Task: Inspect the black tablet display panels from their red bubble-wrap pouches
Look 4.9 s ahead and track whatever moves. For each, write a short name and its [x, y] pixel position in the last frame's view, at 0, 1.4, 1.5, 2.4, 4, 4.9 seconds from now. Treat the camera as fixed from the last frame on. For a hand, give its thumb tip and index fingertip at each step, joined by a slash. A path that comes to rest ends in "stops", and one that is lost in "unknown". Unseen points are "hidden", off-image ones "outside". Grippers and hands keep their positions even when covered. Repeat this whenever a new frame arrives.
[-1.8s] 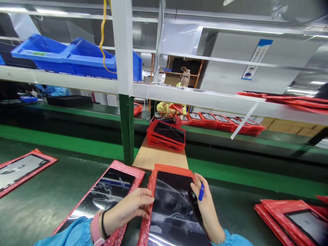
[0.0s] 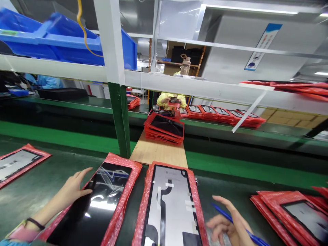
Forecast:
black tablet display panel: [172, 207] [176, 210] [176, 211] [182, 172] [181, 170] [194, 172]
blue pen: [240, 226] [222, 229] [221, 227] [266, 220] [238, 206] [239, 211]
left hand: [97, 186]/[94, 172] [168, 192]/[165, 182] [172, 196]/[171, 186] [170, 150]/[166, 138] [170, 155]/[167, 143] [172, 174]/[191, 174]
right hand: [231, 205]/[214, 205] [196, 212]/[201, 227] [196, 211]/[199, 227] [222, 177]/[214, 170] [202, 168]/[213, 187] unknown

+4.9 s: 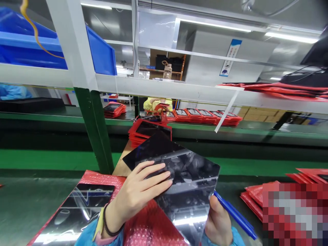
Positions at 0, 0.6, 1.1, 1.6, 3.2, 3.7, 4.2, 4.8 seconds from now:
black tablet display panel: [179, 181] [182, 173] [188, 178] [168, 174] [155, 171] [149, 182] [148, 184] [158, 192]
blue pen: [228, 221] [229, 226] [235, 224] [213, 214] [211, 223] [227, 232] [234, 226] [216, 226]
left hand: [156, 187]/[175, 185] [166, 232]/[177, 241] [143, 159]/[141, 163] [130, 154]/[131, 152] [114, 158]/[116, 157] [114, 157]/[112, 162] unknown

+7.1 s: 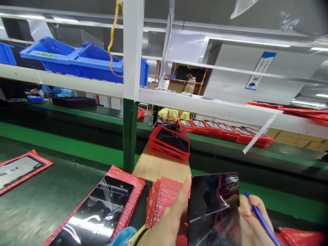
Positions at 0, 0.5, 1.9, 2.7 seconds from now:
black tablet display panel: [214, 213] [208, 214] [207, 223] outside
red bubble-wrap pouch: [169, 202] [169, 202] [169, 202] outside
blue pen: [261, 219] [268, 232] [267, 232] [222, 222]
left hand: [190, 214]/[198, 181] [188, 209]/[185, 166] [179, 183]/[181, 162] [152, 224]/[151, 209]
right hand: [241, 206]/[250, 207] [238, 202]/[240, 194] [226, 195]/[235, 190] [205, 214]/[206, 200]

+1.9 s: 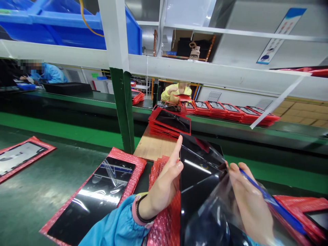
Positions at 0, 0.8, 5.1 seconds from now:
black tablet display panel: [208, 195] outside [115, 183]
red bubble-wrap pouch: [168, 215] [187, 236] [117, 182]
blue pen: [272, 202] [222, 193] [318, 233]
left hand: [178, 159]/[181, 138] [152, 196]/[152, 184] [196, 151]/[190, 140]
right hand: [229, 169]/[239, 164] [206, 186]/[207, 174] [269, 185]/[252, 171]

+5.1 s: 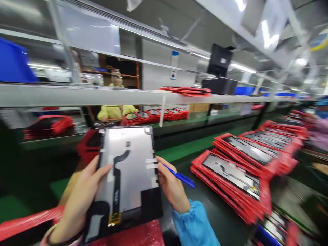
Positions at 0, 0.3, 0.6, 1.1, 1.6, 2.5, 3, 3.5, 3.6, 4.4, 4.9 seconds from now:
black tablet display panel: [127, 180] [117, 182] [109, 186] [103, 190] [110, 183] [128, 180] [129, 173] [125, 180] [107, 174] [86, 169] [92, 189]
blue pen: [178, 176] [167, 173] [163, 176] [160, 183] [163, 184] [167, 172] [163, 186] [155, 189] [152, 190] [132, 198] [151, 194]
left hand: [109, 165]/[109, 156] [97, 165]/[99, 154] [86, 170]/[89, 157] [79, 174]/[82, 160] [87, 176]/[88, 161] [104, 194]/[119, 184] [93, 190]/[97, 191] [71, 174]/[71, 169] [50, 179]/[53, 173] [20, 188]/[21, 184] [29, 184]/[37, 183]
right hand: [157, 163]/[154, 158] [146, 165]/[145, 159] [141, 173]/[140, 162] [139, 187]/[137, 166] [135, 175]/[136, 168] [155, 167]/[146, 168] [152, 180]/[145, 177] unknown

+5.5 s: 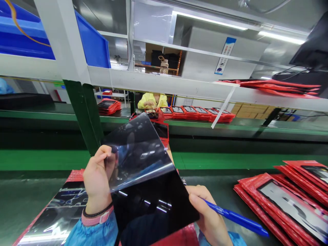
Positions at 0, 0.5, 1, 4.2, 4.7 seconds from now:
black tablet display panel: [149, 183] [154, 192] [156, 193] [184, 188] [182, 190]
blue pen: [236, 217] [212, 224] [205, 218] [213, 178] [220, 180]
left hand: [107, 153]/[106, 159] [120, 161]/[133, 164] [121, 168]/[131, 170] unknown
right hand: [192, 194]/[184, 194] [177, 213]/[172, 179] [176, 229]/[177, 171] [203, 170]/[204, 171] [203, 170]/[202, 163]

